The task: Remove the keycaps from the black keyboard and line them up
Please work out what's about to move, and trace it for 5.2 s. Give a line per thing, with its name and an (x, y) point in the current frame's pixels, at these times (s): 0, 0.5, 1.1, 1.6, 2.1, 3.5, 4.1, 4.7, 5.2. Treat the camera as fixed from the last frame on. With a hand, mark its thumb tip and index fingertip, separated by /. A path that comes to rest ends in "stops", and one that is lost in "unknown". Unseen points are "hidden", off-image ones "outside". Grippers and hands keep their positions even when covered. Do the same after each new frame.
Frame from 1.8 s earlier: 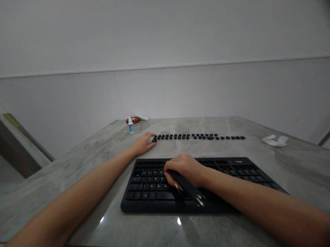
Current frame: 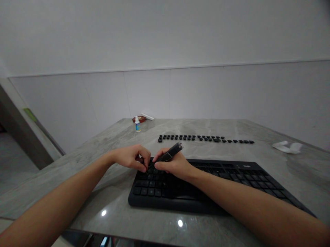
black keycap puller: (168, 155) (168, 163) (169, 160) (169, 157) (169, 161) (174, 151) (169, 157) (168, 162) (169, 159)
left hand: (146, 172)/(146, 172) (147, 173)/(146, 172) (149, 170)/(148, 170) (151, 169)/(150, 170) (152, 167)/(147, 170) (154, 168)/(155, 169) (149, 172)/(147, 169) (146, 173)/(146, 173) (147, 170)/(148, 171)
right hand: (155, 167)/(154, 163) (157, 173)/(151, 173) (155, 170)/(151, 170) (154, 165)/(152, 167) (151, 170)/(148, 171) (158, 162)/(162, 167) (154, 163)/(153, 163) (156, 176)/(152, 175) (156, 170)/(153, 171)

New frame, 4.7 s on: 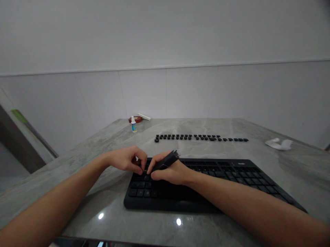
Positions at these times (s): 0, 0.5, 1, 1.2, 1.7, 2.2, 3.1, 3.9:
black keycap puller: (164, 163) (165, 159) (164, 157) (165, 157) (165, 155) (165, 156) (164, 163) (164, 164)
left hand: (142, 174)/(142, 174) (144, 171)/(144, 172) (146, 170)/(145, 171) (145, 170)/(145, 171) (145, 168)/(146, 170) (146, 168)/(146, 170) (148, 168)/(146, 168) (149, 167)/(147, 168)
right hand: (152, 177)/(148, 176) (152, 171)/(149, 172) (151, 168)/(149, 169) (151, 167)/(149, 169) (151, 163)/(152, 167) (153, 164)/(150, 167) (150, 173)/(148, 174) (148, 174)/(144, 175)

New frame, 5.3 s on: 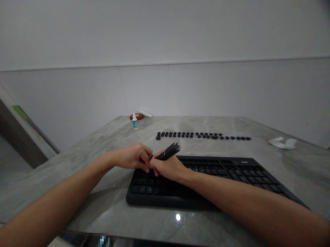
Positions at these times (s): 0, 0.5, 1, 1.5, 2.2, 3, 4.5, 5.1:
black keycap puller: (166, 154) (167, 149) (177, 147) (174, 216) (170, 187) stops
black keycap: hidden (153, 170) (154, 166) (152, 150) (168, 142) (166, 140) (162, 138) (162, 138)
left hand: (150, 172)/(151, 174) (151, 171)/(154, 173) (149, 169)/(158, 165) (150, 150)/(153, 151) (168, 142)/(169, 143) (165, 141)/(167, 141) (157, 138)/(163, 133) (157, 138)/(163, 136)
right hand: (153, 164)/(155, 173) (154, 160)/(157, 170) (161, 155)/(164, 163) (153, 197)/(159, 193) (153, 181)/(155, 178) (153, 181)/(159, 179) stops

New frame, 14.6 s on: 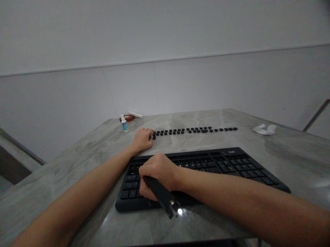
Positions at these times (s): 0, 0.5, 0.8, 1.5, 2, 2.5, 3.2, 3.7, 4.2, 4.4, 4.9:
black keycap puller: (160, 191) (165, 142) (161, 150) (157, 150) (157, 147) (158, 149) (158, 150) (158, 151) (158, 149) (159, 149) (158, 152)
left hand: (149, 139)/(156, 133) (149, 143)/(156, 141) (143, 159)/(144, 160) (143, 171)/(143, 171) (141, 168)/(143, 168) (142, 171)/(145, 172) (142, 172)/(144, 173) (143, 170)/(143, 173) (144, 167)/(143, 170) stops
right hand: (142, 186)/(150, 182) (150, 152)/(153, 155) (143, 161)/(144, 157) (142, 163)/(144, 163) (140, 156)/(144, 150) (147, 158)/(144, 153) (147, 158)/(143, 159) (144, 161)/(144, 164) (144, 156)/(145, 161) (144, 157)/(145, 162) (142, 164)/(142, 170)

